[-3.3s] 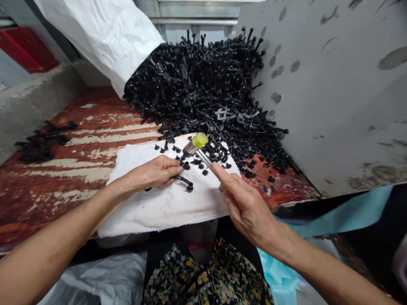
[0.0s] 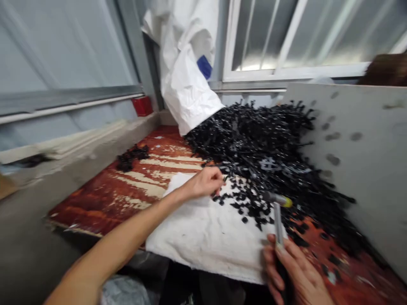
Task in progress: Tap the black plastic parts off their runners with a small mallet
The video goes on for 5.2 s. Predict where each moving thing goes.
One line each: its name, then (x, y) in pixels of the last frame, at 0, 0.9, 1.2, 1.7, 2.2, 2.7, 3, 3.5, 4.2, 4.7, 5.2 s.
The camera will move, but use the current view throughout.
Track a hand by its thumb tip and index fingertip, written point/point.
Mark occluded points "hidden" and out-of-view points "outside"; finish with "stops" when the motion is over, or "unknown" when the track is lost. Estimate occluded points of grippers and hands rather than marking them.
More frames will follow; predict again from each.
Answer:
small mallet with yellow tip: (279, 230) (259, 217) (265, 219) (264, 219) (262, 219) (260, 219) (246, 212) (231, 196) (241, 199) (254, 211) (255, 211)
black plastic cross-shaped runner: hidden (214, 218) (202, 198) (204, 197) (203, 197) (203, 197) (203, 196) (202, 197) (203, 197) (210, 211) (209, 209)
left hand: (221, 182)/(219, 183) (228, 214)/(216, 212) (206, 192)/(204, 191) (208, 192)/(206, 191) (208, 193)/(206, 193) (209, 192)/(206, 191) (210, 194)/(205, 191) (209, 193)/(205, 193) (208, 193)/(205, 192) (217, 200)/(210, 204) (217, 200)/(208, 205)
right hand: (273, 238)/(265, 237) (254, 237)/(252, 238) (259, 234)/(257, 234) (258, 235)/(256, 237) (257, 235)/(255, 237) (259, 236)/(253, 235) (257, 235)/(245, 212) (253, 228)/(234, 196) (256, 228)/(242, 200) (262, 230)/(255, 210) (264, 231)/(255, 210)

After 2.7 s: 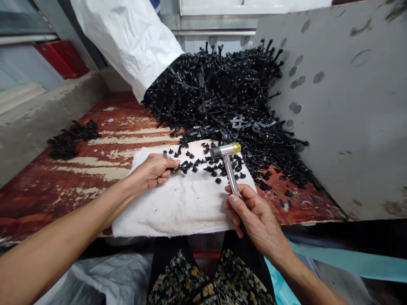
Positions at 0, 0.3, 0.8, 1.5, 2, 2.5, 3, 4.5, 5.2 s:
small mallet with yellow tip: (231, 178) (218, 175) (202, 162) (211, 163) (226, 172) (227, 172) (227, 172) (215, 150) (211, 169)
black plastic cross-shaped runner: (174, 169) (173, 169) (173, 170) (173, 170) (182, 183) (181, 181) (179, 180) (174, 182) (186, 185)
left hand: (179, 164)/(175, 163) (182, 165)/(174, 163) (180, 164)/(175, 165) (178, 164)/(174, 164) (189, 170)/(181, 175) (189, 170)/(180, 177) (189, 168)/(178, 176) (189, 173)/(176, 178) (193, 172)/(184, 183)
right hand: (230, 194)/(225, 195) (228, 194)/(217, 175) (225, 188)/(204, 162) (227, 188)/(212, 163) (233, 188)/(227, 171) (235, 189)/(227, 170) (235, 188)/(227, 170) (218, 172)/(209, 158) (210, 186)/(212, 196)

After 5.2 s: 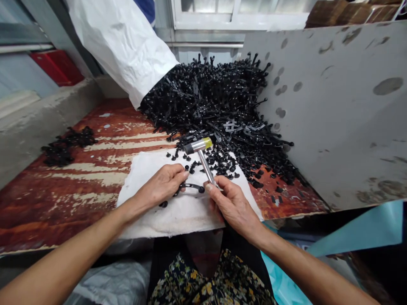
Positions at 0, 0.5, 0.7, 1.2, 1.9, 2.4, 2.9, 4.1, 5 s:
small mallet with yellow tip: (207, 169) (223, 169) (223, 169) (223, 168) (221, 169) (208, 167) (212, 160) (211, 172) (198, 169)
black plastic cross-shaped runner: (184, 186) (184, 180) (185, 180) (186, 179) (185, 179) (183, 179) (183, 179) (183, 177) (174, 189)
left hand: (191, 173)/(183, 184) (191, 169)/(183, 181) (192, 170)/(181, 182) (193, 170)/(182, 182) (192, 171)/(181, 178) (193, 172)/(178, 178) (194, 174)/(178, 180) (192, 171)/(181, 169) (191, 179)/(176, 182)
right hand: (207, 185)/(210, 194) (220, 183)/(221, 192) (221, 183)/(222, 192) (221, 183)/(221, 191) (224, 184)/(216, 190) (229, 190)/(211, 166) (231, 190)/(215, 162) (207, 187)/(208, 194) (210, 179)/(202, 178)

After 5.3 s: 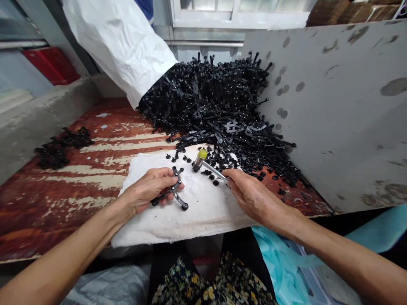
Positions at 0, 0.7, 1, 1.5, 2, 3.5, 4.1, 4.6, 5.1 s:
small mallet with yellow tip: (215, 172) (235, 177) (235, 176) (235, 176) (235, 176) (224, 157) (218, 169) (236, 172) (242, 171)
black plastic cross-shaped runner: (174, 189) (186, 181) (186, 181) (186, 181) (186, 181) (185, 181) (184, 182) hidden hidden
left hand: (184, 180)/(177, 181) (193, 170)/(191, 176) (194, 170)/(192, 175) (193, 170)/(191, 176) (195, 171)/(191, 176) (194, 170)/(189, 177) (192, 173)/(189, 179) (157, 136)/(151, 136) (187, 137)/(180, 135)
right hand: (230, 183)/(220, 181) (240, 182)/(236, 180) (241, 182)/(237, 180) (241, 182)/(236, 180) (241, 183)/(236, 180) (240, 186)/(227, 158) (234, 189)/(220, 170) (237, 181)/(232, 177) (244, 180)/(235, 175)

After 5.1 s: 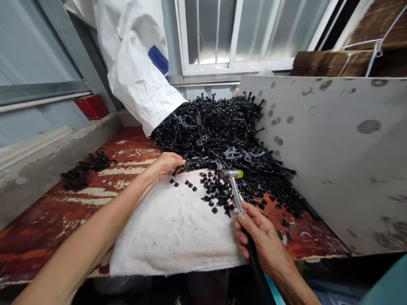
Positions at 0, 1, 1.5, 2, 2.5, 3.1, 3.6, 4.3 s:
small mallet with yellow tip: (238, 201) (243, 202) (249, 201) (250, 201) (249, 201) (244, 199) (244, 212) (246, 211)
black plastic cross-shaped runner: (179, 169) (230, 229) (203, 227) stops
left hand: (189, 165)/(183, 163) (226, 231)/(223, 240) (216, 211)/(206, 219) (217, 209)/(207, 217) (213, 209)/(209, 218) stops
right hand: (237, 211)/(233, 204) (234, 219)/(238, 220) (242, 215)/(243, 219) (243, 215)/(244, 218) (243, 215)/(244, 219) (241, 215)/(238, 219) (264, 244)/(247, 214) (270, 248)/(254, 217)

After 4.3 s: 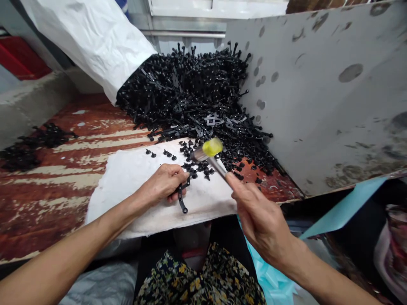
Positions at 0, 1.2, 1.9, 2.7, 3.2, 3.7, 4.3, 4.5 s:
small mallet with yellow tip: (220, 169) (208, 173) (212, 163) (222, 162) (221, 162) (218, 166) (206, 168) (216, 156)
black plastic cross-shaped runner: (181, 191) (196, 216) (175, 179) (180, 170) stops
left hand: (189, 175)/(185, 182) (205, 204)/(195, 214) (188, 174)/(177, 178) (185, 166)/(179, 170) stops
right hand: (240, 199)/(227, 172) (208, 194)/(212, 197) (205, 181)/(207, 187) (215, 178)/(217, 184) (214, 178)/(217, 184) (227, 184)/(217, 165) (230, 191)/(212, 168) (233, 188)/(218, 161)

